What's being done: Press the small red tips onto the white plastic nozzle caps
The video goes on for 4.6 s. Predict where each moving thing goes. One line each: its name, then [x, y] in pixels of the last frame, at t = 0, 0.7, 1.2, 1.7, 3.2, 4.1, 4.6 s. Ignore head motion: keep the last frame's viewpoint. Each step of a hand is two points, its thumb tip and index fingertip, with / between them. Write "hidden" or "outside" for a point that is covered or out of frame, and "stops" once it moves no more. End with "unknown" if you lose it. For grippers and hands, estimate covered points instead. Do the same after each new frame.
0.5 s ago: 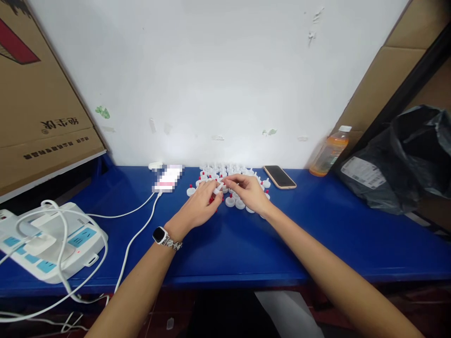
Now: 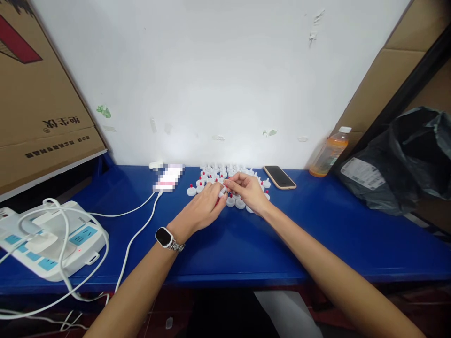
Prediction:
white plastic nozzle cap: hidden hidden hidden [223, 174] [214, 187] [220, 187] [217, 183]
left hand: [226, 195]/[223, 201] [217, 187]/[218, 181] [216, 187]/[217, 187] [216, 187]/[217, 188] [218, 191]/[218, 186] [224, 191]/[226, 186] [218, 181]/[222, 177]
right hand: [224, 182]/[230, 185] [231, 184]/[232, 187] [230, 184]/[230, 185] [225, 169]/[224, 170] [226, 182]/[225, 184] [223, 179]/[226, 181] [224, 178]/[229, 181]

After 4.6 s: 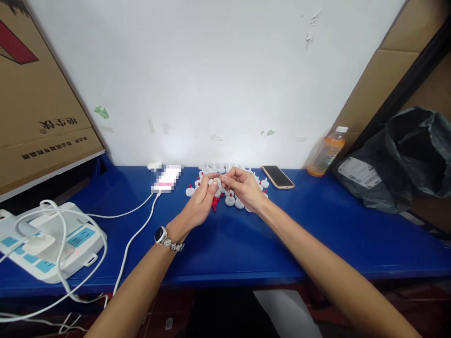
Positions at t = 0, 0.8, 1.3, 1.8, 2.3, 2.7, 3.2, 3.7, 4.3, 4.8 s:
white plastic nozzle cap: [216, 183] [217, 202] [216, 194] [216, 194] hidden hidden hidden hidden hidden hidden
white plastic nozzle cap: hidden hidden hidden [213, 176] [211, 188] [212, 189] [216, 188] [218, 192] [219, 189] [217, 183]
small red tip: [220, 177] [218, 195] [216, 188] [216, 188] hidden hidden hidden hidden hidden hidden
left hand: [216, 182]/[220, 177] [199, 172]/[205, 173] [200, 173]/[207, 181] [207, 179]/[206, 180] [215, 191]/[213, 183] [216, 193]/[215, 185] [221, 193]/[221, 186] [224, 195]/[224, 194] [224, 194]/[225, 178] [220, 184]/[227, 177]
right hand: [222, 179]/[227, 182] [218, 195]/[220, 199] [222, 186]/[223, 187] [214, 172]/[215, 174] [224, 192]/[221, 190] [222, 194]/[222, 194] [222, 181]/[223, 182] [222, 182]/[223, 183] [223, 178]/[230, 185] [224, 181]/[230, 186]

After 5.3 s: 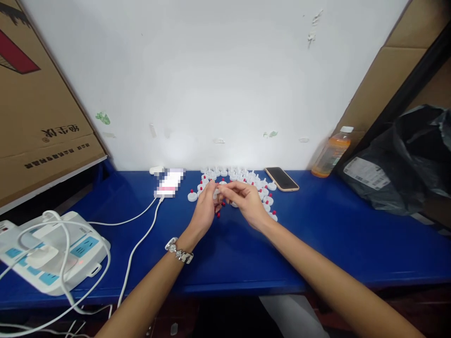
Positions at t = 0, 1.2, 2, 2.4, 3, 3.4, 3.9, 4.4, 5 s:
white plastic nozzle cap: hidden hidden [211, 174] [212, 173] [210, 191] [213, 193] [217, 195] [218, 198] [215, 200]
left hand: [216, 180]/[224, 190] [216, 180]/[220, 178] [200, 178]/[205, 184] [203, 180]/[203, 180] [217, 193]/[216, 191] [218, 195]/[218, 193] [223, 197]/[223, 195] [225, 201]/[228, 191] [224, 200]/[216, 204]
right hand: [220, 189]/[221, 193] [229, 187]/[234, 190] [217, 173]/[219, 172] [213, 169]/[215, 171] [224, 201]/[226, 200] [226, 196]/[226, 198] [227, 190]/[226, 187] [224, 194]/[228, 195] [222, 197]/[223, 196]

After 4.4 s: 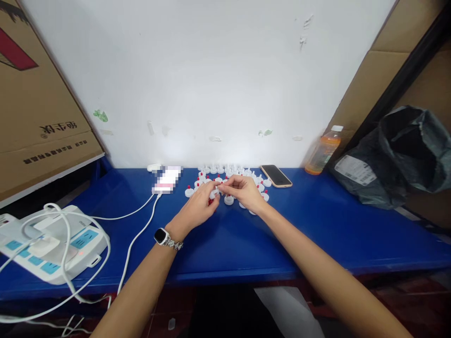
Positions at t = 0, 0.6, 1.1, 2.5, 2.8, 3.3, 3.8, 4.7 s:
white plastic nozzle cap: hidden hidden hidden [219, 169] [220, 169] [204, 188] [193, 189] [216, 194]
left hand: [221, 196]/[223, 186] [220, 195]/[212, 199] [223, 196]/[216, 204] [211, 188]/[207, 197] [205, 185]/[204, 189] [209, 191]/[208, 188] [199, 192]/[199, 190] [221, 200]/[221, 197]
right hand: [219, 188]/[223, 190] [217, 191]/[218, 191] [220, 190]/[225, 193] [222, 166]/[222, 166] [221, 164]/[221, 167] [213, 193]/[212, 194] [209, 215]/[211, 212] [223, 187]/[227, 184]

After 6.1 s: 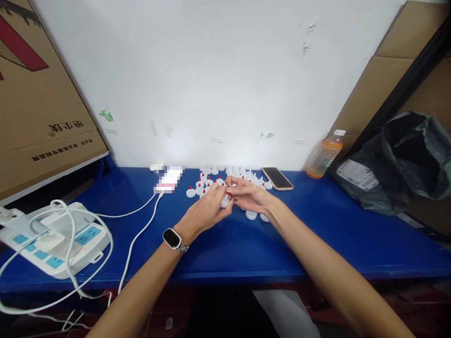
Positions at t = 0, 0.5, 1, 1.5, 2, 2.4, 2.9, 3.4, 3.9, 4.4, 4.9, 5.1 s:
white plastic nozzle cap: hidden hidden hidden [215, 170] [212, 180] [209, 188] [209, 190] [213, 191] [216, 192] [216, 191] [229, 170] hidden
left hand: [231, 201]/[228, 201] [227, 202]/[223, 190] [205, 185]/[204, 195] [203, 186]/[203, 193] [215, 190]/[211, 178] [212, 193]/[212, 186] [212, 194]/[213, 188] [214, 197]/[218, 191] [221, 196]/[222, 194] [220, 195]/[223, 187] [211, 189]/[209, 175] [211, 192]/[213, 189]
right hand: [228, 190]/[231, 187] [224, 190]/[227, 190] [229, 198]/[227, 200] [216, 167]/[217, 164] [216, 173]/[217, 177] [221, 197]/[222, 196] [222, 199]/[222, 198] [224, 184]/[221, 186] [221, 180]/[222, 188] [222, 185]/[219, 191] [228, 162]/[226, 163] [226, 167]/[224, 168]

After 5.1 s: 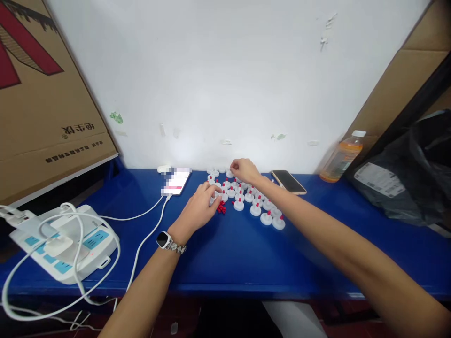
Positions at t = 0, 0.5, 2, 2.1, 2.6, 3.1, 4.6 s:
white plastic nozzle cap: [230, 174] [218, 192] [220, 191] [222, 194] [220, 192] [226, 194] [228, 196]
left hand: [220, 196]/[222, 192] [221, 198]/[223, 193] [225, 195]/[227, 187] [227, 197]/[229, 189] [226, 196]/[227, 186] [230, 199]/[228, 197] [233, 202]/[225, 180]
right hand: [234, 169]/[231, 171] [233, 194]/[235, 195] [239, 201]/[238, 202] [240, 202]/[238, 201] [230, 191]/[229, 193] [226, 182]/[228, 185] [233, 189]/[238, 191]

